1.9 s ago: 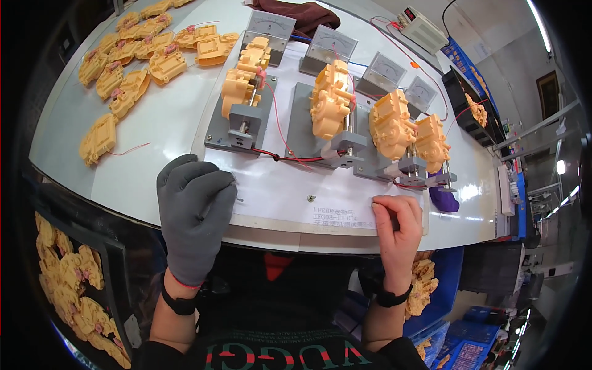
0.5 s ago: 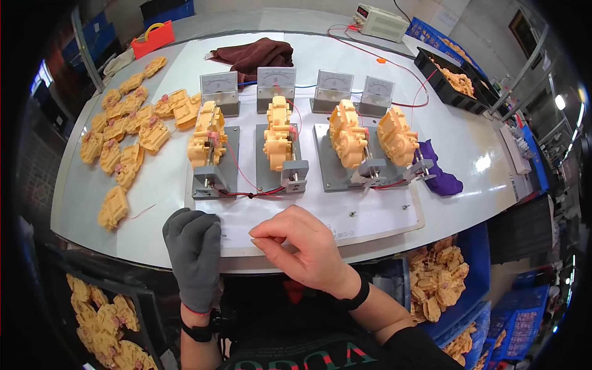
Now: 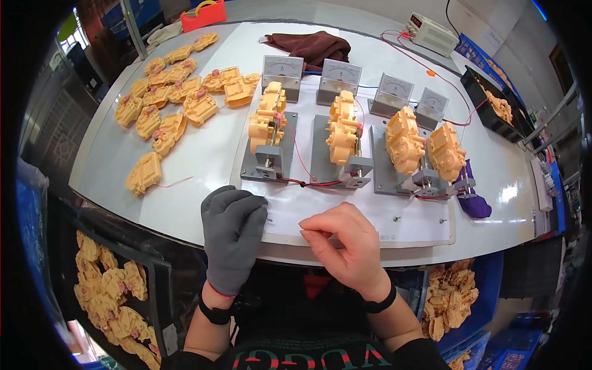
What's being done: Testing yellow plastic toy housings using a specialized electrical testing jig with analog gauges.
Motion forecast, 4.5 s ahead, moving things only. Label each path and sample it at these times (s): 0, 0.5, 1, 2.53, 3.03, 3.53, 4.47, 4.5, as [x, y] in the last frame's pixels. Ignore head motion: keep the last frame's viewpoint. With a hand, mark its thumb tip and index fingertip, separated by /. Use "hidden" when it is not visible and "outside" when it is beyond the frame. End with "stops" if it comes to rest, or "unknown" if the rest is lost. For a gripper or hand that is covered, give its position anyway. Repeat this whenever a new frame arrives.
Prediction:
yellow plastic toy housing: [267, 117] [267, 117] [267, 117] [85, 220] hidden hidden hidden hidden
left hand: [259, 213]/[259, 204] [263, 210]/[261, 204] [256, 207]/[256, 199] [84, 221]/[84, 211] [89, 195]/[72, 178] [249, 199]/[243, 161] stops
right hand: [304, 233]/[307, 225] [302, 234]/[306, 227] [291, 226]/[298, 207] [263, 207]/[272, 156] [322, 221]/[325, 202] [335, 214]/[340, 210] [337, 219]/[340, 212] [337, 219]/[340, 212]

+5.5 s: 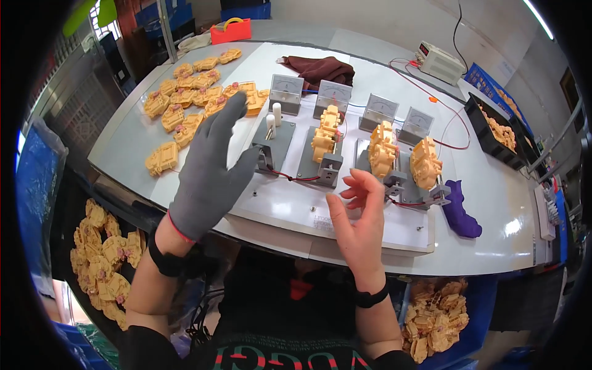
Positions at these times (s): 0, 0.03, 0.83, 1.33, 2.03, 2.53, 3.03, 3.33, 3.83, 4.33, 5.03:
yellow plastic toy housing: [326, 133] [326, 133] [159, 116] hidden hidden hidden hidden hidden hidden hidden hidden
left hand: [248, 152]/[242, 96] [258, 149]/[260, 93] [142, 136]/[147, 116] [101, 199]/[94, 178] [290, 212]/[294, 204] [291, 212]/[293, 205] [294, 210]/[297, 204] [296, 213]/[295, 207] [304, 237]/[309, 221] [301, 232]/[308, 214] [300, 221]/[303, 210]
right hand: [331, 198]/[353, 177] [328, 198]/[348, 174] [319, 207]/[335, 176] [369, 219]/[372, 217] stops

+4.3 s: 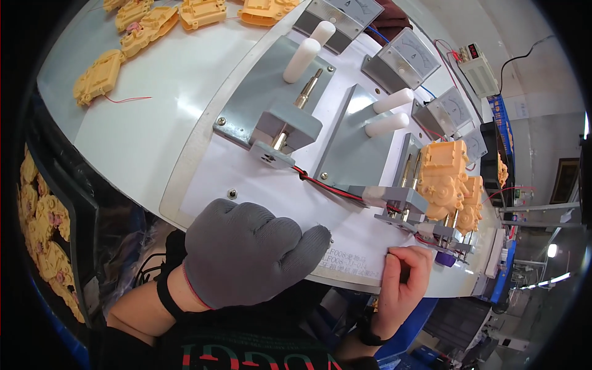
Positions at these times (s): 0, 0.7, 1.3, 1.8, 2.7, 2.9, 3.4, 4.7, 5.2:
yellow plastic toy housing: [443, 179] [443, 179] [440, 186] [490, 76] hidden hidden hidden hidden hidden
left hand: [292, 249]/[313, 233] [293, 231]/[308, 225] [419, 178]/[460, 179] [446, 54]/[513, 75] [142, 167]/[140, 142] [271, 251]/[294, 257] [293, 230]/[305, 231] [297, 231]/[309, 231] [298, 231]/[308, 232]
right hand: [386, 258]/[393, 252] [380, 252]/[391, 250] [402, 240]/[434, 222] [397, 250]/[421, 237] [414, 261]/[417, 259] [413, 258]/[415, 258] stops

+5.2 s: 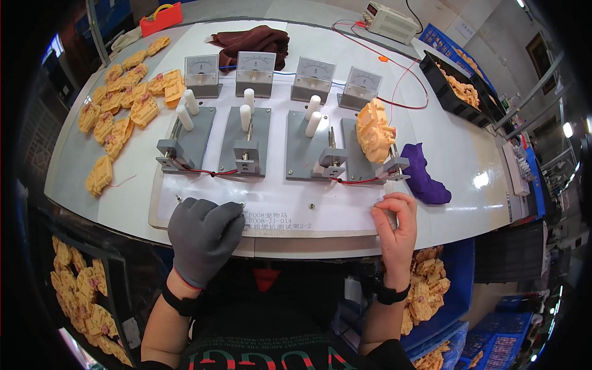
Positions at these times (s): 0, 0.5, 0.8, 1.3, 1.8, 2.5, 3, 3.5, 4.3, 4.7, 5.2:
yellow plastic toy housing: [376, 130] [376, 130] [376, 130] [376, 130] [376, 130] [376, 130] [376, 130] [376, 130] [376, 130] [376, 130] [351, 132]

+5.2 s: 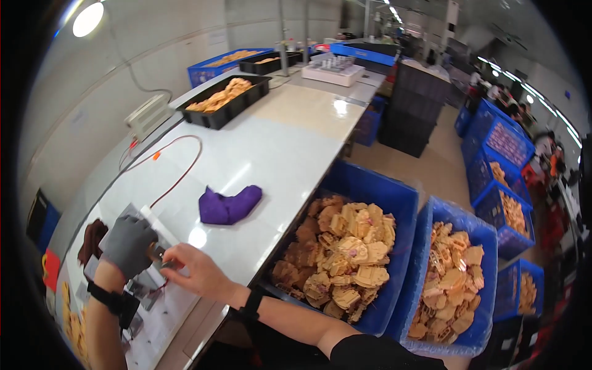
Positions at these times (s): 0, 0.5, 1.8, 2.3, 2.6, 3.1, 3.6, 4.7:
yellow plastic toy housing: [153, 248] [163, 290] hidden hidden hidden hidden hidden hidden
yellow plastic toy housing: outside outside outside outside outside [95, 354] [95, 341] [90, 313]
left hand: [153, 254]/[150, 246] [161, 302]/[145, 274] outside outside unknown
right hand: [165, 272]/[167, 259] [172, 298]/[157, 255] [191, 344]/[179, 342] [186, 359]/[177, 358] [173, 359]/[164, 357] [138, 354]/[122, 333] [135, 358]/[121, 341] [138, 366]/[120, 348]

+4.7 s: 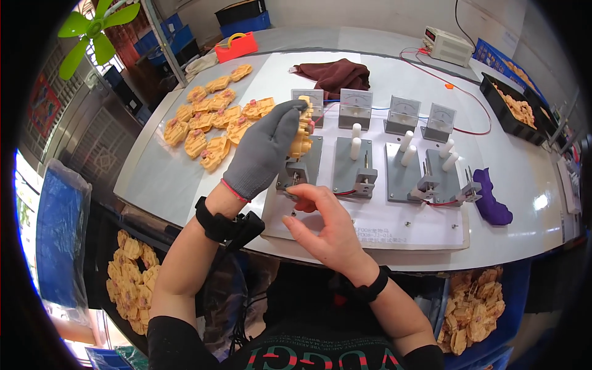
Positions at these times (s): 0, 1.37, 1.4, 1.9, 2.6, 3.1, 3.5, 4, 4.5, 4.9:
yellow plastic toy housing: [301, 128] [299, 140] stops
yellow plastic toy housing: [215, 153] [226, 151] [231, 154] [229, 182] [309, 227] [327, 106] [357, 132] [356, 145] stops
yellow plastic toy housing: [240, 130] [240, 130] [240, 130] [240, 130] [240, 130] [240, 130] [240, 130] [242, 132] [245, 134] [249, 149]
left hand: [298, 117]/[301, 108] [234, 159]/[219, 143] [238, 163]/[224, 144] [236, 169]/[234, 154] [292, 241]/[312, 199] [329, 125]/[319, 82] [362, 151]/[355, 114] [327, 112]/[325, 88] [253, 155]/[243, 128] [245, 167]/[244, 144]
right hand: [288, 223]/[292, 191] [288, 222]/[291, 217] [289, 222]/[292, 216] [285, 230]/[297, 194] [309, 252]/[343, 189] [355, 202]/[368, 175] [351, 214]/[363, 192] [362, 205]/[378, 187] [359, 213]/[366, 214] [358, 213]/[366, 213]

